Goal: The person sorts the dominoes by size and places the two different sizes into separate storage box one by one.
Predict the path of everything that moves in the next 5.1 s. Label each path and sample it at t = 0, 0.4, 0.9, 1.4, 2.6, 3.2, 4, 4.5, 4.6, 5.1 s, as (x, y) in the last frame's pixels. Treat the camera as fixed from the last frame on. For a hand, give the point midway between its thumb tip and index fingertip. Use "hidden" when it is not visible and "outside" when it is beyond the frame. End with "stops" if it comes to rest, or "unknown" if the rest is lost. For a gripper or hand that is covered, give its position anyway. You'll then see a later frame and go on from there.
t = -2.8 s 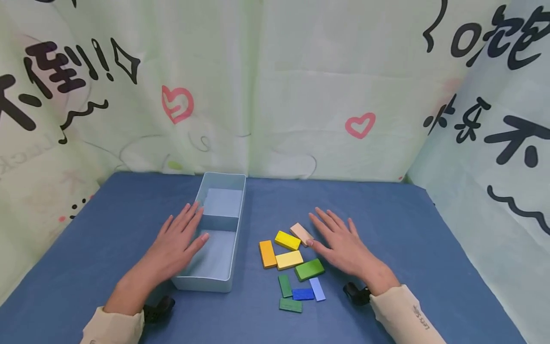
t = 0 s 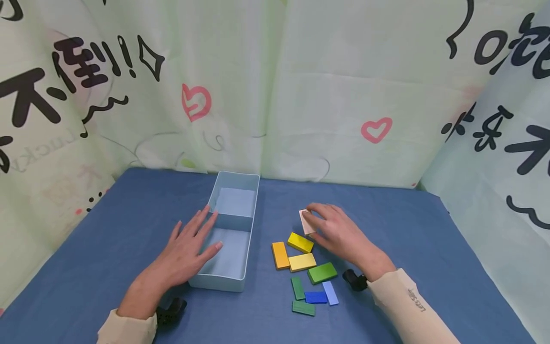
peach domino: (308, 222) (298, 216) (287, 216) (259, 221) (227, 249) stops
right hand: (313, 224) (303, 221) (295, 218) (268, 222) (236, 250) (230, 248) (301, 229) (312, 232) stops

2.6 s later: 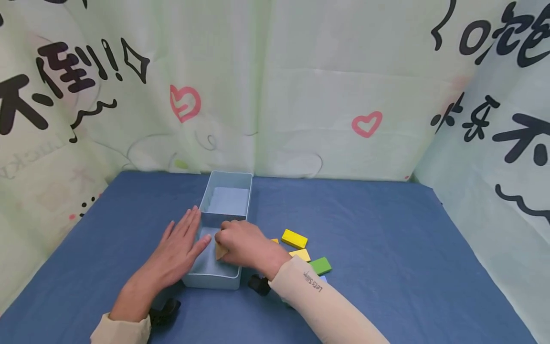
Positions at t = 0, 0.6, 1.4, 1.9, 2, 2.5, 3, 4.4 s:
right hand: (229, 249) (223, 247) (293, 226) (305, 228) (305, 229) (305, 230) (299, 237) (297, 230)

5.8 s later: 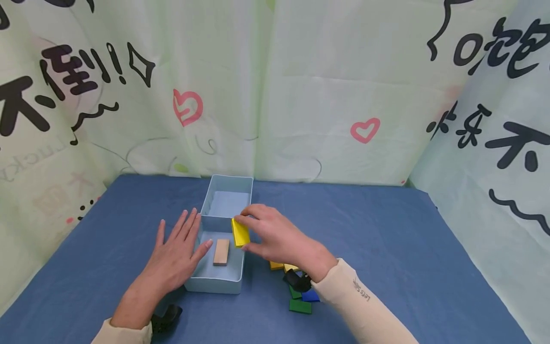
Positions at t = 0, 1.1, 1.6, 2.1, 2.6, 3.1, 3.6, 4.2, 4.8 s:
bright yellow domino: (241, 232) (231, 248) (238, 251) stops
right hand: (247, 234) (238, 247) (243, 247) (250, 232) (270, 225) (281, 231) (282, 242) (276, 255) (277, 252)

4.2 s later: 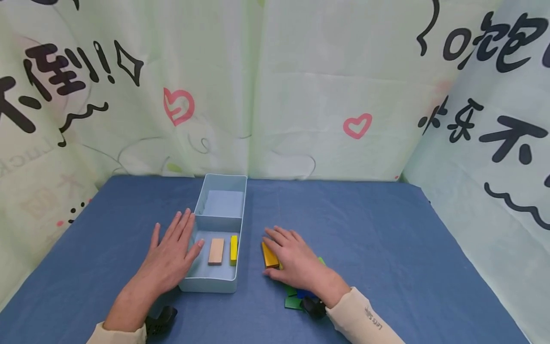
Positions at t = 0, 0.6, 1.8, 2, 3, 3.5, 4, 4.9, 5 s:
orange domino: (270, 254) (269, 252) (245, 234) (239, 233) (218, 249) (213, 251) (206, 249) (197, 251) (197, 251)
right hand: (271, 253) (271, 250) (248, 234) (241, 234) (224, 247) (217, 251) (212, 247) (247, 231) (251, 231)

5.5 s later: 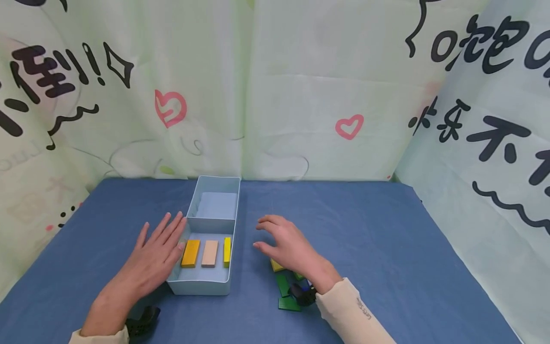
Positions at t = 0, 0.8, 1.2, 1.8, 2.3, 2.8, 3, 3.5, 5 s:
pale yellow domino: (278, 266) (278, 266) (278, 266) (278, 266) (282, 261) (277, 255) (272, 252) (255, 240) (196, 260)
right hand: (262, 236) (281, 244) (284, 246) (285, 255) (285, 262) (280, 256) (275, 252) (259, 242) (204, 259)

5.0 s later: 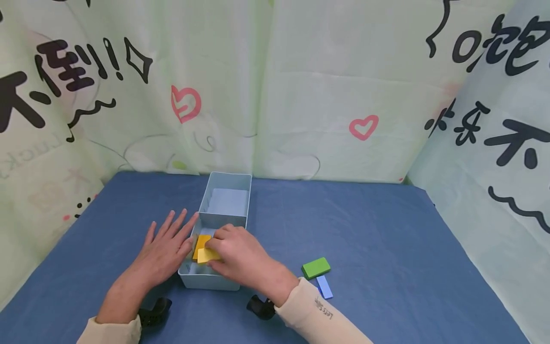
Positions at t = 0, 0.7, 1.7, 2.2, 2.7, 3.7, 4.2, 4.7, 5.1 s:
pale yellow domino: (210, 255) (202, 270) stops
right hand: (217, 254) (208, 261) (256, 239) (277, 242) (296, 243) (317, 252) (311, 265) stops

